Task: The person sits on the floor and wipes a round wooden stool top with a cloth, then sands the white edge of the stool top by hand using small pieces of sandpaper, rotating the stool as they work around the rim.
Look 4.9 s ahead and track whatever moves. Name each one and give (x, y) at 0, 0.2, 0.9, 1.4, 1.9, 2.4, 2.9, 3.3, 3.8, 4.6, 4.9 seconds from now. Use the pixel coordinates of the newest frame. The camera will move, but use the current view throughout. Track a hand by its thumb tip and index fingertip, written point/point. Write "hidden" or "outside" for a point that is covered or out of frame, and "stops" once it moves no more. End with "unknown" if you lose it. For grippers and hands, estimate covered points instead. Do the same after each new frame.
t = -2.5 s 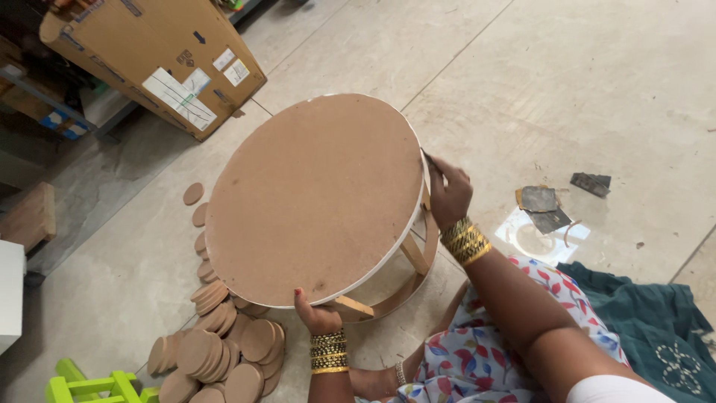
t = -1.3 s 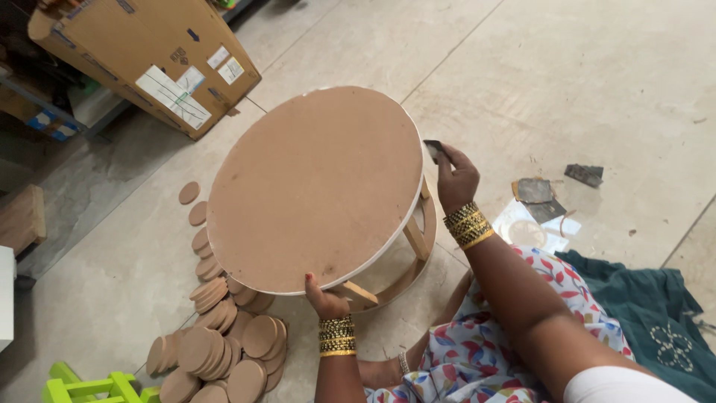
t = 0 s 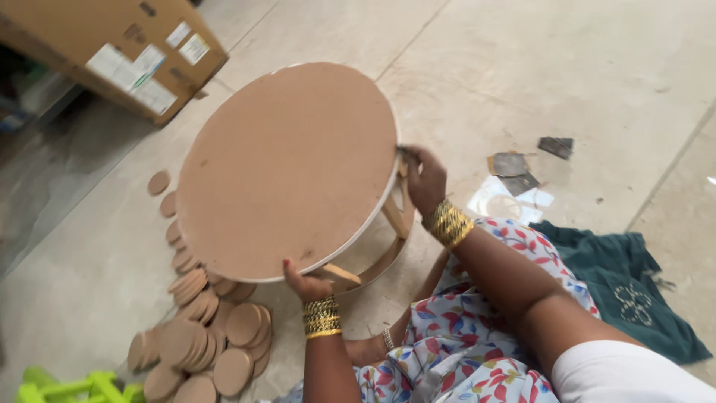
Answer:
round wooden stool: (288, 176) (282, 179) (275, 189) (283, 186) (287, 178) (290, 177) (290, 177) (290, 176) (289, 176) (296, 170) (304, 196)
small black sandpaper piece: (405, 151) (426, 177) (494, 186) stops
dark grey sandpaper piece: (556, 147) (556, 147) (557, 146) (529, 133) (399, 120) (402, 131) (403, 161) (401, 150) (395, 175) (432, 157) (443, 151)
left hand: (286, 261)/(292, 244) (279, 266)/(286, 250) (270, 281)/(275, 267) (275, 277)/(281, 260) (281, 264)/(288, 250) (284, 261)/(292, 245) (287, 261)/(294, 246) (286, 261)/(293, 245) (286, 261)/(291, 243) (287, 252)/(292, 245) (262, 295)/(262, 283)
right hand: (410, 154)/(406, 147) (433, 179)/(431, 170) (555, 152)/(572, 133) (520, 142)/(534, 127) (402, 132)/(400, 121) (407, 137)/(404, 130) (410, 163)/(408, 153) (410, 153)/(406, 145) (407, 172)/(405, 165) (432, 163)/(435, 149) (445, 149)/(447, 141)

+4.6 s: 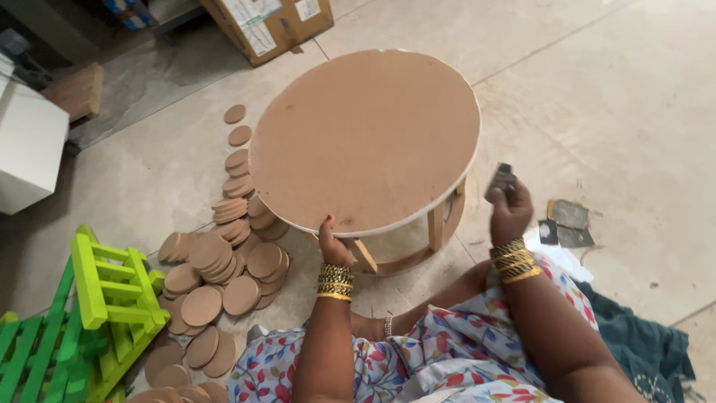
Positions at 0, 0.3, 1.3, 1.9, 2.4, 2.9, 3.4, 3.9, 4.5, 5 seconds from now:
round wooden stool: (365, 148) (362, 175) (345, 177) (346, 177) (349, 176) (345, 170) (337, 173) (335, 179) (336, 179) (345, 174)
dark grey sandpaper piece: (501, 181) (513, 181) (470, 221) (479, 209) (461, 212) (482, 190) (569, 225) stops
grey sandpaper with yellow backing: (568, 214) (568, 214) (568, 214) (568, 214) (568, 214) (568, 214) (568, 214) (568, 214) (570, 219) (497, 156)
left hand: (328, 218)/(334, 214) (292, 247)/(296, 237) (262, 248)/(269, 226) (264, 247)/(274, 225) (267, 245)/(279, 223) (268, 243)/(278, 223) (263, 248)/(272, 225) (293, 259)/(259, 251) (263, 251)/(270, 233) (269, 245)/(279, 223)
right hand: (497, 188)/(505, 176) (515, 180)/(519, 173) (469, 216)/(467, 208) (477, 210)/(476, 202) (468, 217)/(470, 209) (483, 191)/(483, 184) (595, 230)/(596, 230) (561, 221)/(586, 204) (564, 217)/(569, 211) (493, 171)/(496, 157)

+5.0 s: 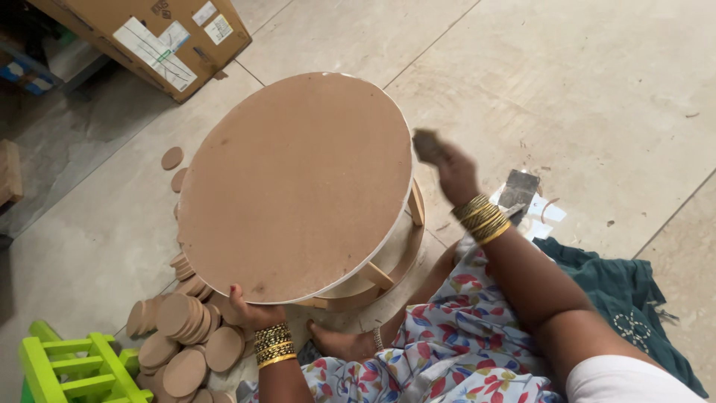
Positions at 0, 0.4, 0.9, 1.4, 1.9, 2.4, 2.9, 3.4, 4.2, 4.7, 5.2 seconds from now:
grey sandpaper with yellow backing: (426, 146) (431, 161) (437, 205) (414, 271) (409, 258) (422, 254) (435, 181) (420, 185) (412, 190) (400, 219) (403, 212)
left hand: (233, 288)/(240, 261) (236, 284)/(244, 257) (232, 289)/(241, 267) (401, 276)/(398, 249) (411, 256)/(407, 242) (419, 255)/(413, 243) (384, 256)/(376, 246) (321, 312)/(299, 310) (323, 300)/(288, 301) stops
right hand: (435, 154)/(434, 140) (445, 168)/(437, 153) (453, 200)/(443, 190) (440, 250)/(432, 237) (447, 240)/(426, 232) (434, 247)/(426, 243) (434, 183)/(431, 184) (427, 186)/(421, 175) (423, 199)/(416, 186) (415, 222)/(407, 213) (414, 214)/(409, 206)

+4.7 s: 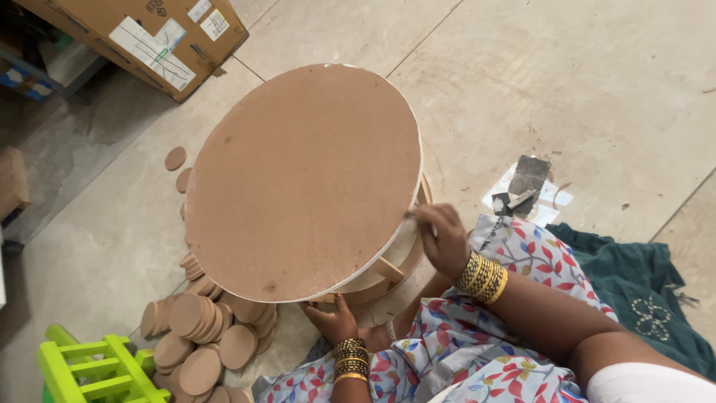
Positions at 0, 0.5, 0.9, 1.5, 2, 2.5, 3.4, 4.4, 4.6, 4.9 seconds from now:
round wooden stool: (303, 187) (303, 186) (303, 186) (305, 184) (309, 179) stops
grey sandpaper with yellow backing: (413, 213) (416, 205) (421, 106) (424, 104) (434, 133) (438, 148) (440, 172) (437, 128) (430, 201) (440, 139)
left hand: (337, 293)/(299, 297) (337, 293)/(300, 298) (337, 295)/(299, 296) (340, 292)/(304, 293) (343, 291)/(307, 293) (345, 290)/(307, 291) stops
right hand: (424, 213)/(416, 205) (422, 205)/(417, 197) (423, 111)/(421, 103) (425, 111)/(424, 102) (437, 137)/(434, 130) (440, 153)/(438, 145) (439, 171)/(438, 163) (438, 135)/(438, 130) (434, 195)/(434, 189) (439, 148)/(438, 143)

